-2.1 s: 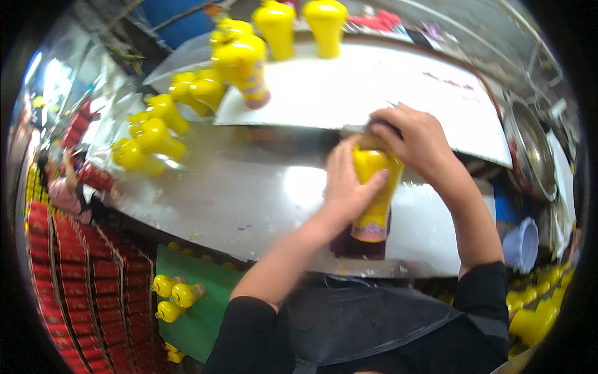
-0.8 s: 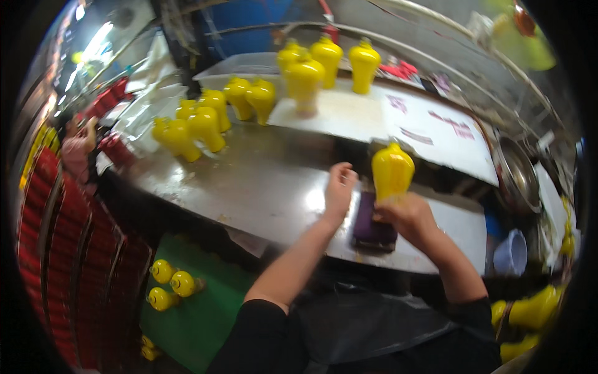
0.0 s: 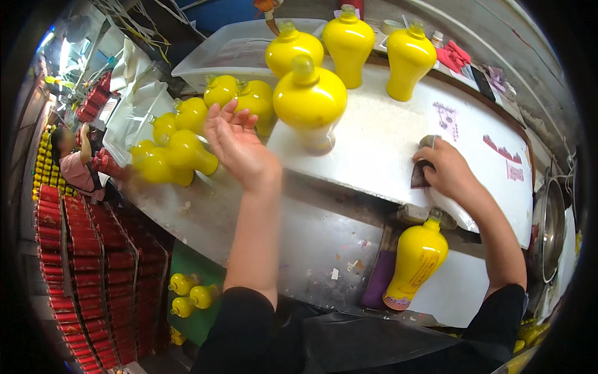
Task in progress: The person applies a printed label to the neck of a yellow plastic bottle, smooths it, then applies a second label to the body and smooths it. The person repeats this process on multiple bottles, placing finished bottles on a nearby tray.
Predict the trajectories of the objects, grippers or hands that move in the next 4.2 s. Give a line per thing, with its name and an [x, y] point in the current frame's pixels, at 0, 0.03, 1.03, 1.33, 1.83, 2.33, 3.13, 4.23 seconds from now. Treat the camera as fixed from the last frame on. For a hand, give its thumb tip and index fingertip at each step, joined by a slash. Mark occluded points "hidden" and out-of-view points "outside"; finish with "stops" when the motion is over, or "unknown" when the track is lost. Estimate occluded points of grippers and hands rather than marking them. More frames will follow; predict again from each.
left hand: [216, 121]/[216, 104] [215, 113]/[214, 101] [250, 52]/[255, 64] [285, 66]/[286, 72] [288, 93]/[293, 91] [289, 95]/[290, 97] [294, 87]/[296, 82] [289, 88]/[291, 88]
right hand: [428, 169]/[417, 156] [426, 172]/[416, 156] [380, 208]/[382, 194] [375, 207]/[373, 189] [374, 212]/[373, 195] [373, 216]/[376, 197] [372, 211]/[374, 196] [371, 211]/[374, 195]

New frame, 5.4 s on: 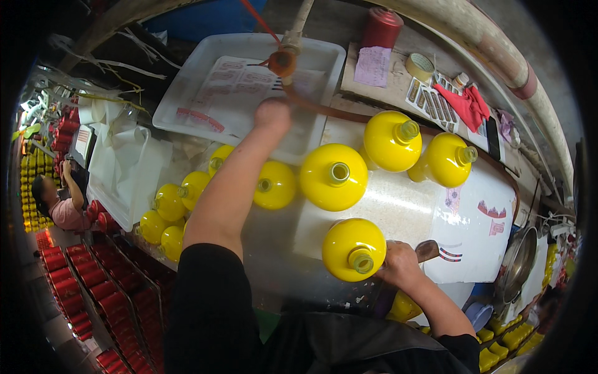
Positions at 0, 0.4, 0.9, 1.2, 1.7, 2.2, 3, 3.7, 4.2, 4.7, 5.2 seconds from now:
white sheet of printed decals: [257, 89] [260, 81] [258, 81] [272, 86] [262, 90] [242, 88] [218, 183] [220, 210] [232, 250] [245, 250] [250, 243]
left hand: [283, 115]/[283, 110] [281, 112]/[281, 107] [273, 107]/[269, 101] [259, 93]/[259, 87] [235, 85]/[233, 78] [187, 90]/[186, 86] [166, 229]/[161, 228] [190, 274]/[189, 274] [218, 323]/[220, 322] [251, 310]/[253, 311] [226, 306]/[215, 296]
right hand: [377, 268]/[379, 255] [376, 270]/[383, 259] [377, 268]/[380, 257] [377, 269]/[381, 256] [379, 269]/[387, 260] [378, 269]/[389, 260] [381, 265]/[391, 261] [288, 230]/[281, 218] [302, 265]/[294, 237] [307, 280]/[297, 274] [306, 278]/[302, 260]

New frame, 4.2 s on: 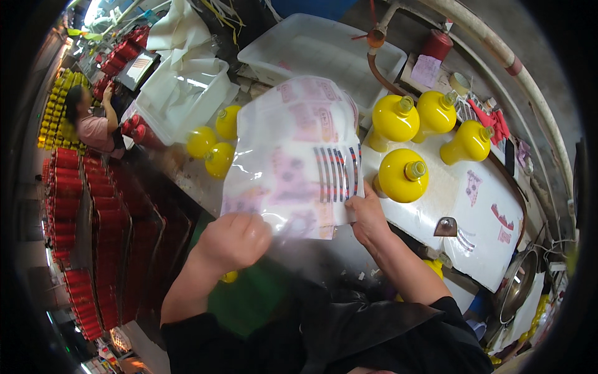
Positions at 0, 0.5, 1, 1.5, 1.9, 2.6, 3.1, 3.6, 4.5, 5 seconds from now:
white sheet of printed decals: [293, 161] [304, 159] [310, 162] [309, 164] [310, 167] [321, 204] [330, 221] [306, 226] [316, 225] [314, 226]
left hand: [250, 232]/[256, 227] [281, 239]/[285, 237] [261, 222]/[254, 208] [243, 145]/[259, 143] [256, 143]/[263, 124] [296, 250]/[291, 238] [264, 229]/[274, 218] [252, 233]/[251, 225] [253, 234]/[244, 221] [347, 265]/[350, 261]
right hand: [344, 203]/[342, 178] [349, 214]/[338, 209] [343, 218]/[341, 205] [346, 225]/[343, 212] [342, 232]/[340, 213] [388, 242]/[376, 227] [389, 247]/[379, 226] [359, 238]/[362, 236] [380, 243]/[383, 237] [373, 261]/[378, 257]

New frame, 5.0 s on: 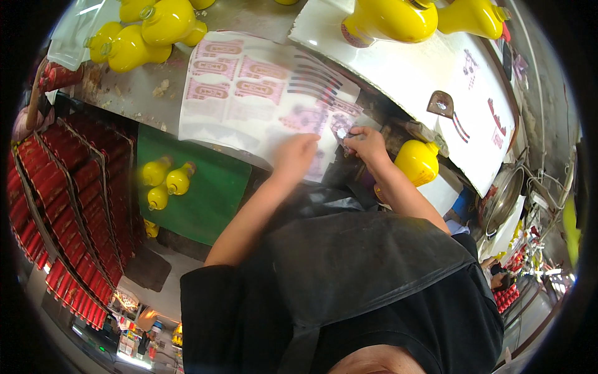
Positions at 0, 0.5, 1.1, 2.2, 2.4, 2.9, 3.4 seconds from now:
thin red and blue decal strip: hidden hidden [314, 96] [337, 104] [325, 110] [290, 132] [242, 115]
left hand: [314, 146]/[316, 141] [322, 135]/[322, 129] [327, 147]/[329, 136] [321, 117]/[318, 87] [330, 130]/[333, 112] [277, 133]/[275, 131] [221, 117]/[220, 115]
right hand: [345, 139]/[350, 135] [328, 159]/[328, 154] [353, 110]/[366, 106] [368, 126]/[370, 131] [348, 146]/[352, 143] [316, 128]/[321, 130] [278, 111]/[281, 117]

